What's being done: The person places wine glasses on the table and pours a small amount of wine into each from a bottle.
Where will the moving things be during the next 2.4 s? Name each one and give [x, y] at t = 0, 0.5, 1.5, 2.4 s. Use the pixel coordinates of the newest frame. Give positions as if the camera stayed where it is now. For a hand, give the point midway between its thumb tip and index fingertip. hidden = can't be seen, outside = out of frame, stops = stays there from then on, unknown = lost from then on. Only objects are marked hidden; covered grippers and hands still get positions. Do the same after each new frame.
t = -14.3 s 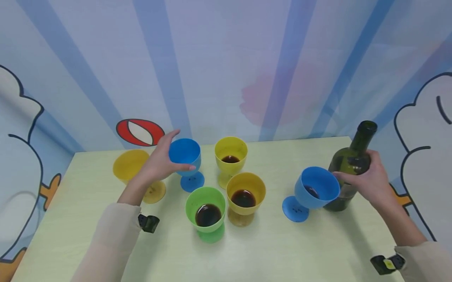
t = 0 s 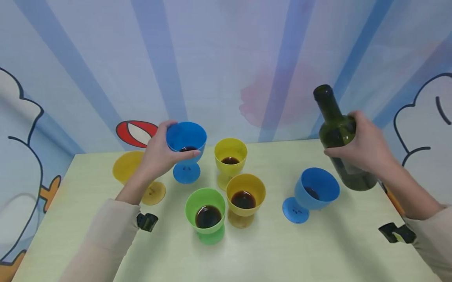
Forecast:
blue plastic wine glass: [186, 146] [187, 157] stops
dark green wine bottle: [345, 143] [351, 161] [353, 170] hidden
left hand: [189, 135] [188, 146] [187, 148] unknown
right hand: [327, 133] [340, 147] [344, 158] unknown

